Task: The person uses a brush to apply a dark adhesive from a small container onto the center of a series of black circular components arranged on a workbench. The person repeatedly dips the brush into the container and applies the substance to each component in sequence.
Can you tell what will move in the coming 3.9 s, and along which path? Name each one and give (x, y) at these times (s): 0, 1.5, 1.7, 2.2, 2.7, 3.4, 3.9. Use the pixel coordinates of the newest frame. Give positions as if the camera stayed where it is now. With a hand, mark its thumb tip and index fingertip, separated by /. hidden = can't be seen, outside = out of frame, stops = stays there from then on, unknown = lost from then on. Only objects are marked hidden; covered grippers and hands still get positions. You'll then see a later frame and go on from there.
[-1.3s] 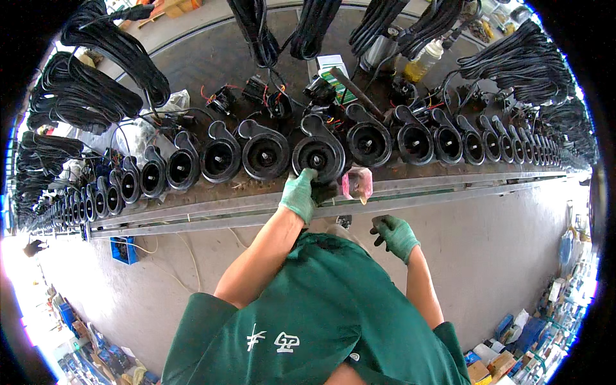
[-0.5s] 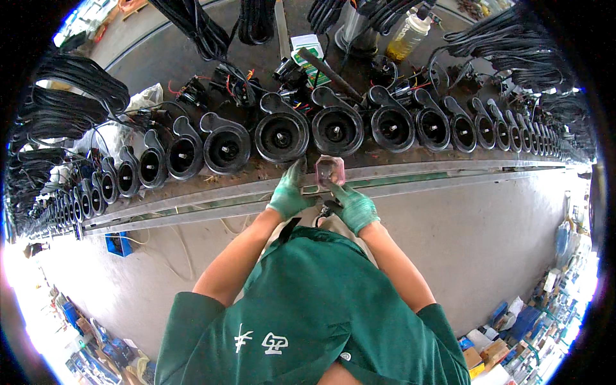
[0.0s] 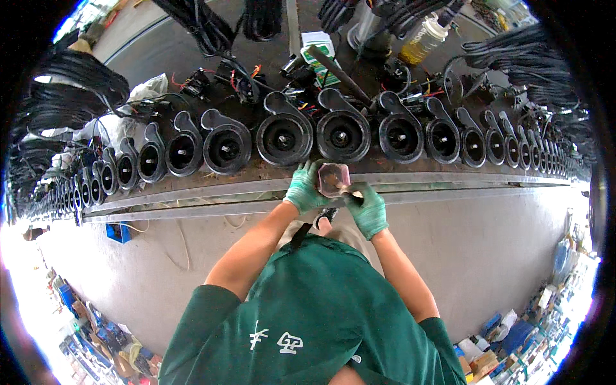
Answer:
pink adhesive container: (333, 179) (285, 198) (282, 195) (273, 189) (266, 187) (274, 189) (275, 190)
small wooden-handled brush: (348, 191) (323, 202) (325, 199) (316, 197) (331, 189) (327, 192) (339, 192)
left hand: (337, 200)/(325, 161) (303, 220)/(276, 172) (300, 219)/(272, 171) (292, 214)/(263, 166) (290, 212)/(260, 165) (292, 218)/(262, 163) (295, 216)/(264, 165)
right hand: (345, 196)/(350, 187) (333, 202)/(333, 194) (332, 198)/(335, 191) (323, 210)/(321, 196) (344, 198)/(336, 184) (340, 200)/(334, 191) (349, 202)/(346, 185)

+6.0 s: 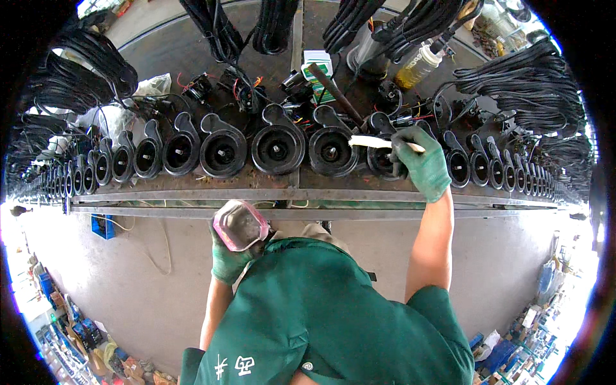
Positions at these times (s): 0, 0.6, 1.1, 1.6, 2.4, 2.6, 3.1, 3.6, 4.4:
pink adhesive container: (240, 225) (373, 204) (402, 195) stops
small wooden-handled brush: (385, 143) (398, 210) (402, 206) stops
steel pump with black round housing: (333, 151) (333, 151) (333, 151) (330, 152) (361, 210) (338, 208) (342, 210) (336, 205) (335, 143)
left hand: (266, 239)/(239, 206) (364, 225)/(364, 192) (390, 209)/(388, 189) (329, 203)/(327, 196) (348, 236)/(374, 195) (335, 231)/(349, 191) (344, 178)/(363, 194) (327, 172)/(350, 184) (318, 143)/(338, 141)
right hand: (395, 144)/(393, 142) (412, 217)/(408, 211) (409, 213)/(411, 203) (322, 115)/(331, 108) (335, 247)/(342, 245) (327, 251)/(333, 250) (360, 210)/(362, 197) (335, 151)/(343, 154) (326, 144)/(320, 124)

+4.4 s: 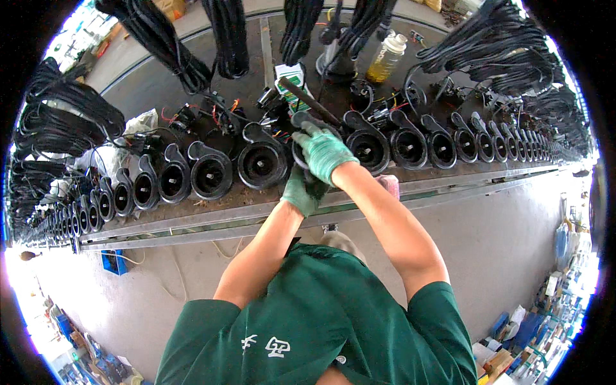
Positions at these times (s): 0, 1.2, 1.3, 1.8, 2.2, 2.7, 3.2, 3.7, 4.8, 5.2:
steel pump with black round housing: (367, 151) (357, 185) (354, 187) (357, 218) (362, 212) (370, 177) (367, 159) (363, 154) (366, 149) (366, 149)
left hand: (300, 152)/(319, 147) (347, 175)/(369, 182) (349, 178)/(370, 186) (346, 241)/(362, 204) (361, 223)/(363, 199) (352, 165)/(372, 162) (349, 165)/(370, 162) (311, 173)/(319, 172) (346, 220)/(338, 198) (383, 211)/(371, 181)
right hand: (306, 151)/(297, 134) (351, 188)/(362, 169) (353, 196)/(364, 180) (345, 258)/(347, 251) (359, 262)/(368, 245) (367, 136)/(363, 124) (346, 124)/(343, 117) (339, 118)/(343, 109) (395, 209)/(400, 191) (384, 212)/(385, 198)

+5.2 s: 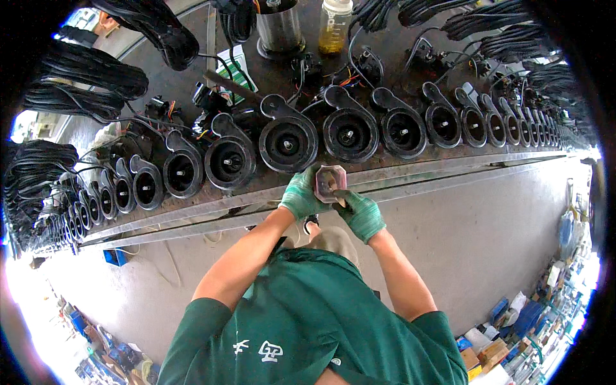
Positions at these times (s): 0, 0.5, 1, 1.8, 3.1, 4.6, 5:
pink adhesive container: (330, 183) (305, 208) (266, 226) (226, 243) (197, 237) (171, 253) (187, 257)
small wooden-handled brush: (338, 196) (346, 209) (320, 237) (270, 241) (269, 230) (310, 144) (305, 129)
left hand: (337, 206)/(326, 170) (321, 226)/(301, 181) (297, 229)/(282, 188) (276, 248)/(252, 194) (256, 239)/(228, 194) (227, 254)/(197, 223) (241, 251)/(209, 223)
right hand: (338, 207)/(337, 192) (353, 214)/(355, 204) (348, 235)/(340, 224) (299, 239)/(298, 224) (308, 230)/(295, 222) (333, 137)/(334, 131) (305, 130)/(308, 125)

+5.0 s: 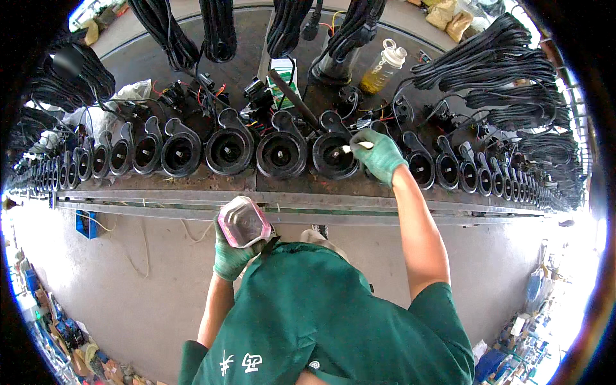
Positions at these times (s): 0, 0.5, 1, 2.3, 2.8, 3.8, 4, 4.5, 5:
pink adhesive container: (244, 222) (256, 229) (279, 224) (325, 216) (353, 225) (377, 210) (404, 218) (410, 224) (430, 220)
small wooden-handled brush: (354, 147) (348, 153) (416, 164) (447, 175) (422, 165) (465, 174) (456, 166) (481, 170) (498, 194)
left hand: (266, 240)/(242, 206) (273, 244)/(251, 214) (290, 241)/(267, 209) (314, 234)/(304, 196) (347, 245)/(317, 212) (365, 233)/(348, 197) (389, 237)/(367, 205) (394, 240)/(373, 211) (418, 235)/(412, 210)
right hand: (351, 148)/(352, 146) (343, 159)/(342, 154) (417, 164)/(416, 160) (448, 170)/(446, 170) (411, 167)/(411, 163) (466, 171)/(464, 171) (451, 164)/(450, 163) (481, 169)/(478, 166) (507, 200)/(498, 195)

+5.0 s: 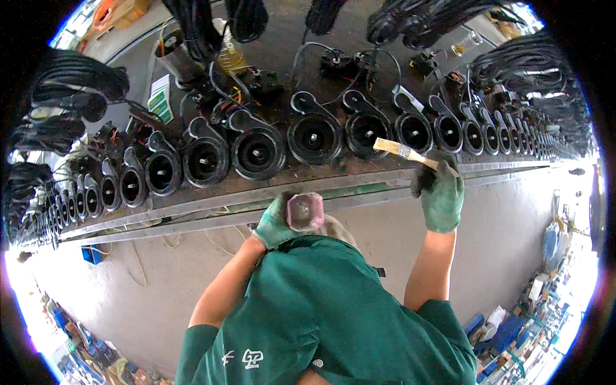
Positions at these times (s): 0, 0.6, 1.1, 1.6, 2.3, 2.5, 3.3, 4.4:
pink adhesive container: (305, 212) (382, 188) stops
small wooden-handled brush: (414, 156) (420, 190) (395, 189) stops
steel pump with black round housing: (315, 140) (315, 140) (315, 140) (318, 140) (337, 195) (334, 211) (322, 179) (325, 199)
left hand: (312, 228)/(305, 197) (377, 203)/(373, 179) (360, 205)/(357, 177) (313, 187)/(318, 181) (330, 223)/(341, 177) (324, 233)/(339, 190) (305, 162)/(329, 158) (330, 201)/(334, 180)
right hand: (444, 162)/(429, 154) (436, 200)/(430, 196) (412, 192)/(412, 186) (292, 109)/(299, 98) (326, 249)/(330, 244) (315, 249)/(319, 244) (303, 139)/(308, 127) (331, 243)/(341, 232)

